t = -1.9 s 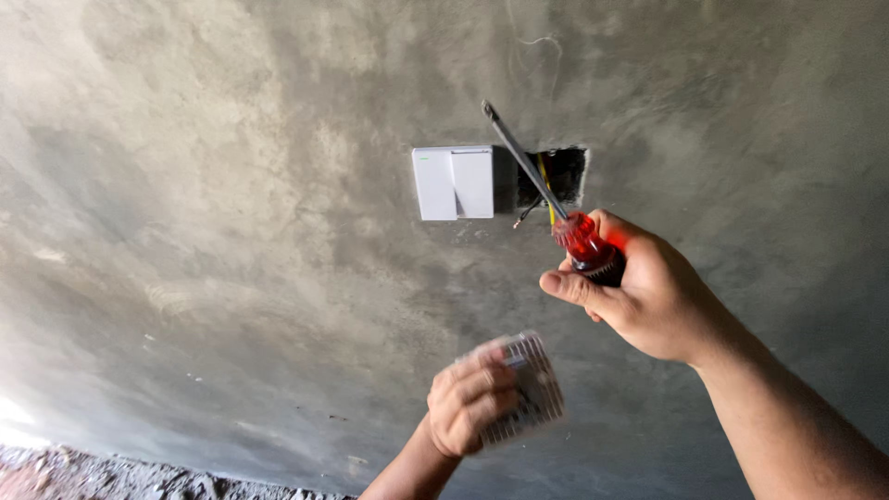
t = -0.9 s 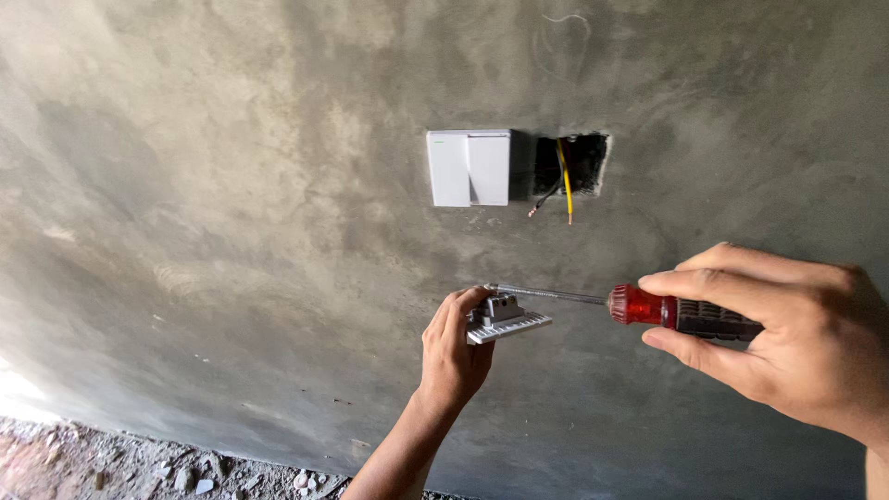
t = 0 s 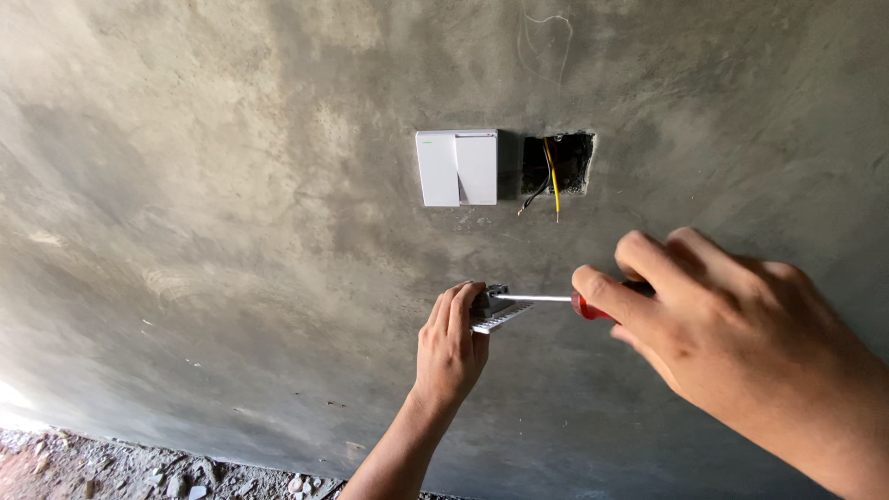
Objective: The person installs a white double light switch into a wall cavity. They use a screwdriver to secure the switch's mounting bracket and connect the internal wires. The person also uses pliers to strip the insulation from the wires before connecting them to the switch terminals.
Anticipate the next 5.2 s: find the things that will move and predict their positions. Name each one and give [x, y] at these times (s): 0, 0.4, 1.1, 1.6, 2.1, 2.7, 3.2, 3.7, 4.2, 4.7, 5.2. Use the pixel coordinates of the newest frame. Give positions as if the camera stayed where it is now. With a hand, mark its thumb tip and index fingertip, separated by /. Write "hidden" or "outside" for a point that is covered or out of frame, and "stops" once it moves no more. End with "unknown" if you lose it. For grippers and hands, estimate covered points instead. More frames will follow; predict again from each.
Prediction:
red and black handled screwdriver: [585, 301] [588, 297] [582, 291] [565, 293] [569, 292] [618, 268] [542, 183] [564, 199] [562, 200] [566, 200] [569, 203]
white switch module with grey terminals: [496, 310] [498, 308] [503, 303] [504, 303] [506, 306] [510, 304] [502, 261] [505, 262] stops
black wire: [539, 190] [539, 190] [539, 190] [539, 190] [539, 190] [539, 190] [517, 222] [521, 223] [521, 222] [525, 221] [529, 224]
left hand: [476, 317]/[475, 283] [478, 316]/[479, 281] [482, 308]/[482, 274] [485, 309]/[483, 275] [490, 312]/[489, 280] [494, 308]/[493, 277] [497, 260]/[494, 241] [501, 259]/[498, 236] [508, 254]/[507, 233] stops
right hand: [610, 320]/[599, 274] [607, 306]/[625, 273] [591, 319]/[625, 287] [580, 320]/[602, 299] [581, 301]/[602, 295] [606, 283]/[629, 280] [518, 197]/[552, 195] [520, 205]/[540, 193] [519, 206]/[537, 194] [521, 207]/[543, 195] [523, 207]/[546, 196]

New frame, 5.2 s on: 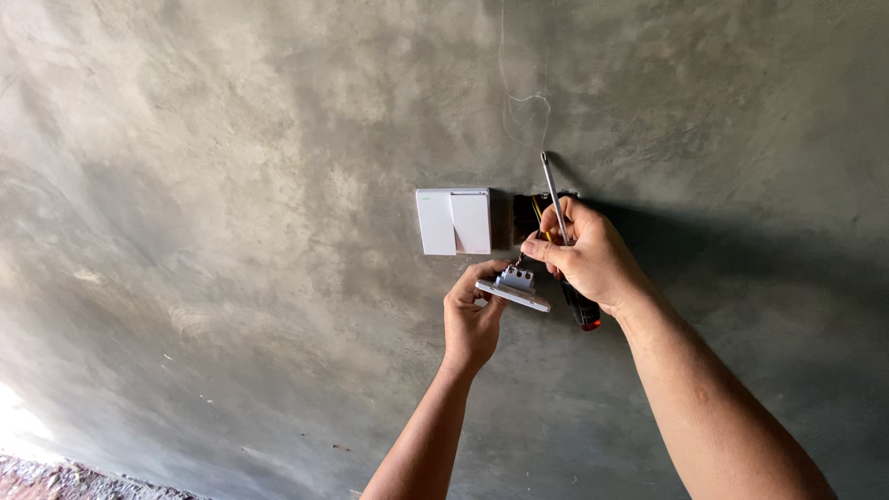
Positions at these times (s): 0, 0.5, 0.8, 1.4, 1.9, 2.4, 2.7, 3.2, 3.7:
white switch module with grey terminals: [514, 289] [501, 318] [504, 307] [515, 288] [527, 286] [517, 288] [512, 290] stops
black wire: [521, 257] [523, 255] [520, 256] [520, 256] [535, 237] [533, 237] [518, 257] stops
left hand: [512, 286]/[511, 268] [512, 301]/[508, 292] [504, 295]/[506, 281] [508, 289]/[507, 267] [514, 279]/[509, 255] [505, 281]/[506, 256] [504, 286]/[504, 261] stops

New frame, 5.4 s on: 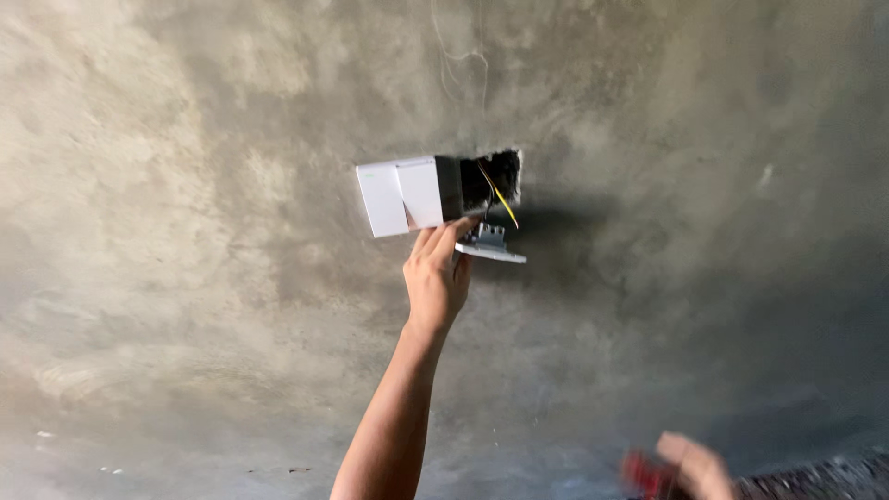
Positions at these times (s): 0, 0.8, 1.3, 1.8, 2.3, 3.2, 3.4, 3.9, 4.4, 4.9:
red and black handled screwdriver: [645, 474] [573, 260] [539, 256] [515, 236] [518, 242] [542, 239] [522, 232] [509, 250] [520, 239] [501, 251]
white switch module with grey terminals: [490, 244] [506, 242] [508, 242] [505, 241] [506, 240] [505, 242] [505, 238] [516, 249] stops
black wire: [488, 206] [505, 202] [507, 202] [503, 200] [502, 199] [502, 201] [502, 195] [509, 203] stops
left hand: [463, 255]/[471, 221] [487, 243]/[487, 216] [487, 244]/[489, 218] [484, 243]/[484, 216] [485, 240]/[484, 214] [485, 240]/[483, 217] [499, 251]/[482, 213] [493, 251]/[501, 226] [501, 249]/[493, 217] [497, 253]/[497, 228]
right hand: [658, 474]/[669, 445] [598, 301]/[600, 251] [583, 269]/[554, 249] [540, 275]/[550, 217] [534, 278]/[559, 209] [561, 275]/[610, 206] [553, 271]/[555, 220] [537, 286]/[524, 259] [558, 269]/[552, 241] [538, 272]/[517, 249]

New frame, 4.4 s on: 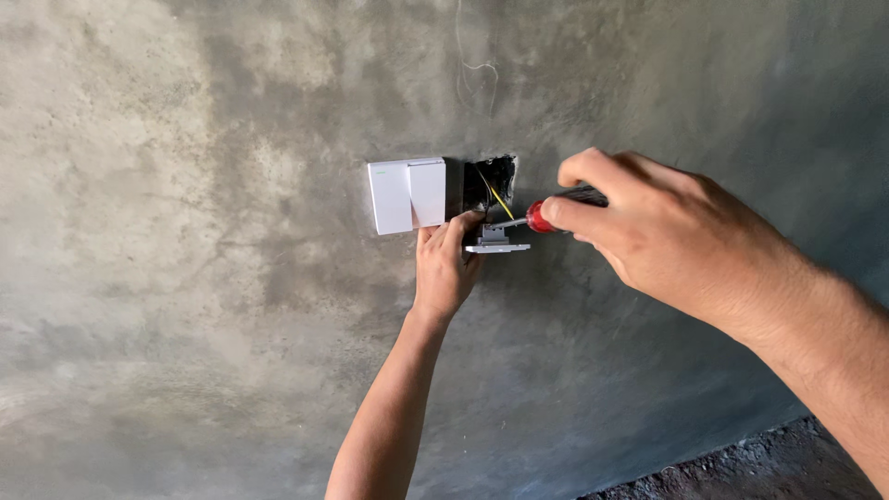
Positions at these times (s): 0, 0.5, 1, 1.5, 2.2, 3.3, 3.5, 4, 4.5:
red and black handled screwdriver: [539, 217] [525, 227] [533, 219] [531, 231] [622, 160] [480, 185] stops
white switch module with grey terminals: [496, 242] [494, 245] [495, 237] [488, 242] [483, 251] [458, 261] stops
black wire: [488, 203] [486, 205] [484, 200] [481, 201] [477, 211] [462, 216] [458, 217] stops
yellow wire: [499, 199] [499, 199] [499, 199] [499, 199] [499, 199] [485, 212] stops
left hand: [478, 246]/[476, 215] [473, 251]/[479, 225] [476, 238]/[478, 215] [469, 248]/[475, 219] [463, 263]/[467, 230] [464, 257]/[460, 243] [458, 257]/[456, 243] [453, 264]/[450, 247] [460, 259]/[444, 240]
right hand: [572, 239]/[568, 216] [558, 242]/[540, 224] [542, 250]/[559, 195] [538, 255]/[571, 234] [601, 201]/[610, 192] [480, 226]/[474, 202] [480, 225]/[476, 199] [476, 228]/[471, 200] [481, 223]/[477, 213]

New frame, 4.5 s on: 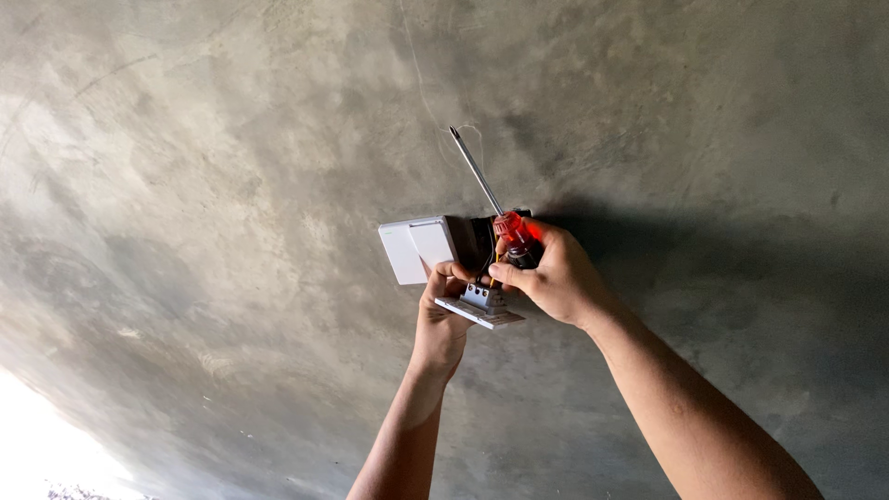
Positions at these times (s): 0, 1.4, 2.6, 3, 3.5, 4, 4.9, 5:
red and black handled screwdriver: [507, 224] [516, 240] [469, 265] [472, 308] [477, 282] [483, 243] [529, 277] [536, 316]
white switch module with grey terminals: [479, 306] [471, 314] [452, 309] [448, 338] [459, 323] [472, 309] [488, 317] [487, 315]
black wire: [488, 258] [482, 266] hidden [467, 278] [474, 258] [481, 270] stops
yellow wire: [496, 256] [495, 247] [492, 230] [487, 257] [479, 249] [472, 274] [465, 272] [464, 270]
left hand: [487, 300]/[468, 278] [473, 302]/[465, 290] [467, 328]/[427, 279] [462, 354]/[409, 306] [502, 345]/[426, 307] [479, 316]/[458, 276] [481, 316]/[463, 292] [484, 316]/[461, 291]
right hand: [492, 269]/[499, 253] [486, 274]/[504, 262] [472, 287]/[471, 265] [490, 330]/[483, 299] [479, 308]/[478, 289] [481, 283]/[490, 254] [504, 311]/[552, 273] [544, 367]/[573, 324]

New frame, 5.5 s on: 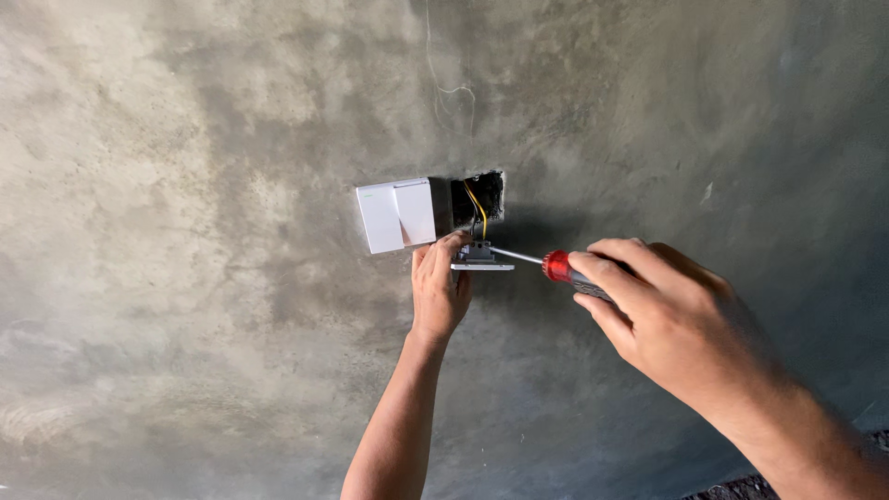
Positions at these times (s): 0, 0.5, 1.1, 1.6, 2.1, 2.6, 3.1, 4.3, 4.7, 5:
red and black handled screwdriver: [556, 265] [530, 255] [517, 252] [516, 251] [519, 259] [512, 255] [520, 253] [487, 197] [488, 187] [483, 194]
white switch module with grey terminals: [481, 260] [480, 259] [477, 258] [478, 259] [479, 257] [481, 258] [482, 260] [464, 266] stops
right hand: [582, 304]/[583, 261] [565, 281]/[543, 255] [534, 295]/[549, 239] [541, 293]/[554, 248] [525, 285]/[559, 257] [528, 298]/[540, 250] [542, 287]/[574, 247] [479, 237]/[489, 231] [476, 231]/[484, 219] [477, 235]/[481, 221]

